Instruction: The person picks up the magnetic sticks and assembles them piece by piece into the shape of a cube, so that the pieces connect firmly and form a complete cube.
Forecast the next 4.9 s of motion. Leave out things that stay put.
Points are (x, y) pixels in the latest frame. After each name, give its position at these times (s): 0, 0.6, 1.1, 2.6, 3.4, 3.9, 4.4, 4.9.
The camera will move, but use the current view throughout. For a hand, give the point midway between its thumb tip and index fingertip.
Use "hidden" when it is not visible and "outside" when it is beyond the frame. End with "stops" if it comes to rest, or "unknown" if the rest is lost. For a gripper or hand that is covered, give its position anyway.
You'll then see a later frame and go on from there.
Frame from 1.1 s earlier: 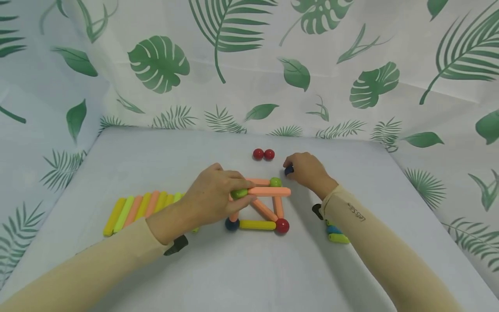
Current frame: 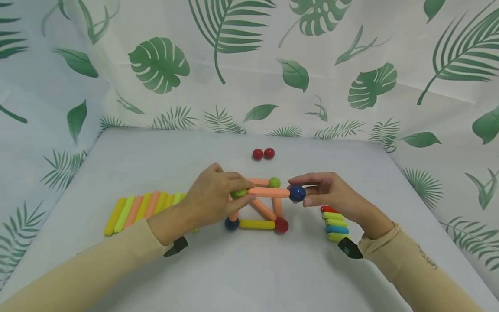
magnetic stick-and-ball frame: (257, 205) (258, 205) (256, 196) stops
long orange magnetic stick: (269, 192) (268, 191) (266, 180) stops
blue magnetic ball: (296, 193) (297, 193) (293, 182) (291, 179) (290, 179) (291, 181) (293, 176) (292, 182)
long lime magnetic stick: (196, 227) (196, 227) (196, 227) (227, 252) (249, 266) (281, 210) (288, 195) (285, 200)
left hand: (263, 193) (266, 191) (262, 181) (259, 176) stops
right hand: (304, 191) (289, 231) (285, 219) (241, 276) (257, 268) (287, 210) (295, 195) (293, 200)

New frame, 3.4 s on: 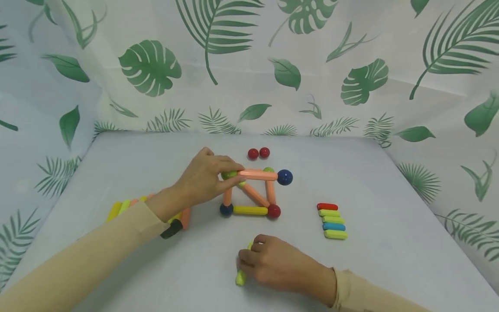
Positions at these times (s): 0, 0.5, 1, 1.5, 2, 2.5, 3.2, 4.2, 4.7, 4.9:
long lime magnetic stick: (245, 266) (276, 209) (282, 194) (279, 198) stops
row of long magnetic sticks: (133, 205) (133, 205) (133, 205) (133, 205) (133, 205) (152, 218) (161, 221) (203, 253) (208, 255) (208, 252)
long orange magnetic stick: (186, 218) (186, 218) (186, 218) (186, 218) (186, 218) (188, 212) (198, 217) (242, 256) (248, 258) (248, 258)
long yellow magnetic stick: hidden hidden hidden hidden (177, 214) (180, 216) (189, 222) (232, 260) (239, 260) (238, 260)
long lime magnetic stick: hidden hidden hidden hidden (169, 215) (171, 220) (181, 222) (227, 257) stops
left hand: (253, 176) (252, 177) (253, 177) (254, 176) (210, 160) (180, 191) (195, 200) (237, 229) (238, 229) (232, 214)
right hand: (254, 268) (283, 209) (290, 193) (288, 198) (287, 197) (287, 203) (298, 214) (289, 248) (282, 262) (284, 262)

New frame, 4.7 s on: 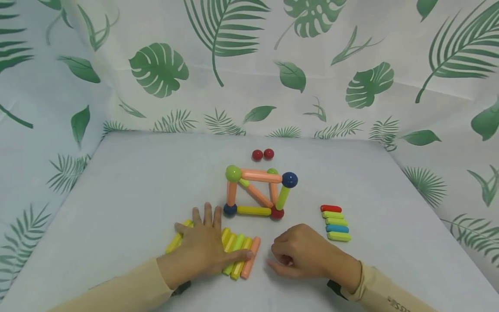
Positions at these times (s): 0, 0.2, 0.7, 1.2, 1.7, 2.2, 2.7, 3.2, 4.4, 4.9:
short red magnetic stick: (331, 209) (331, 209) (331, 209) (331, 209) (324, 205) (302, 208) (248, 211) (242, 203) stops
long orange magnetic stick: (251, 257) (251, 257) (251, 257) (251, 257) (251, 257) (251, 257) (251, 257) (251, 257) (251, 265) (266, 206)
left hand: (242, 228) (236, 213) (248, 173) stops
right hand: (285, 262) (287, 263) (309, 230) (333, 194) (332, 207) (308, 213) (259, 211) (255, 203) (263, 259) (278, 210)

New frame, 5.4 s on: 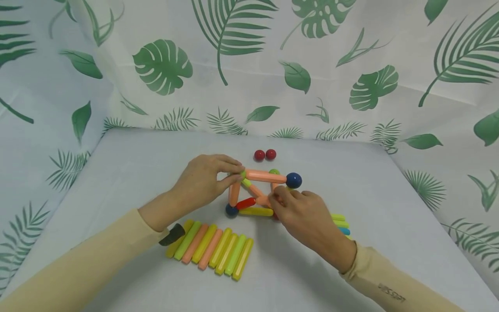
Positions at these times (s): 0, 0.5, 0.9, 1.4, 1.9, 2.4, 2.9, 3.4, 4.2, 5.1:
long lime magnetic stick: (289, 191) (289, 191) (289, 191) hidden hidden hidden hidden (284, 204) stops
long orange magnetic stick: (265, 201) (262, 200) (277, 214) (268, 204) (262, 201) (262, 200) (261, 198) (271, 193) stops
left hand: (252, 175) (252, 175) (252, 176) (252, 176) (253, 174) (262, 178) (263, 179) (259, 174) (249, 182) (239, 199)
right hand: (281, 200) (278, 201) (280, 214) (279, 208) (275, 204) (277, 200) (274, 200) (295, 180) (292, 182) (290, 219)

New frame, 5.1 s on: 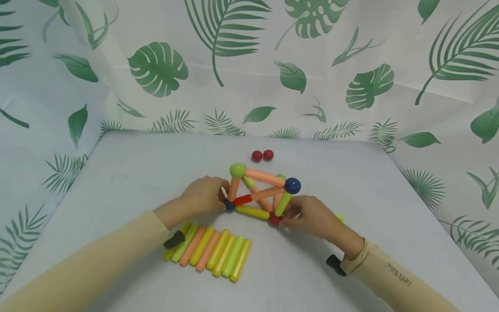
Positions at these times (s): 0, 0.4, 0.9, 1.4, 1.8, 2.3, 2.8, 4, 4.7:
long orange magnetic stick: (265, 178) (263, 177) (268, 182) (257, 184) (243, 179) (238, 179) (235, 177) (236, 178) hidden
blue magnetic ball: (292, 185) (281, 200) (281, 200) (264, 200) (246, 193) (241, 192) (237, 190) stops
long lime magnetic stick: (283, 205) (269, 216) (269, 215) (253, 215) (240, 208) (236, 208) stops
short red magnetic stick: (242, 200) (242, 190) (246, 192) hidden hidden hidden hidden hidden hidden
long orange magnetic stick: (267, 192) (260, 195) (261, 195) (248, 193) hidden hidden hidden hidden hidden
long yellow magnetic stick: (241, 260) (241, 260) (241, 260) (241, 260) (241, 260) (239, 262) (255, 261) (268, 191) (267, 187)
left hand: (236, 200) (238, 176) (271, 175) (264, 181) (254, 173) (250, 173) (246, 171) (247, 171) (262, 185)
right hand: (288, 220) (281, 229) (302, 204) (291, 213) (283, 210) (256, 253) (272, 255) (286, 195) (283, 191)

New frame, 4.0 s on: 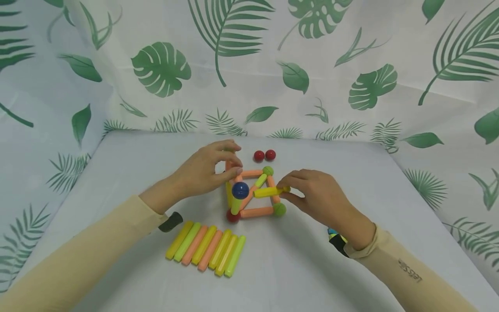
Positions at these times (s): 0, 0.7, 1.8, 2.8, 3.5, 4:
long orange magnetic stick: (239, 178) hidden (231, 157) stops
red magnetic ball: (271, 155) (271, 155) (271, 155) (292, 174) (297, 199) (297, 184)
left hand: (249, 171) (264, 185) (264, 191) (263, 191) (266, 190) (267, 189)
right hand: (288, 195) (285, 191) (286, 159) (299, 175) (308, 198) (306, 182)

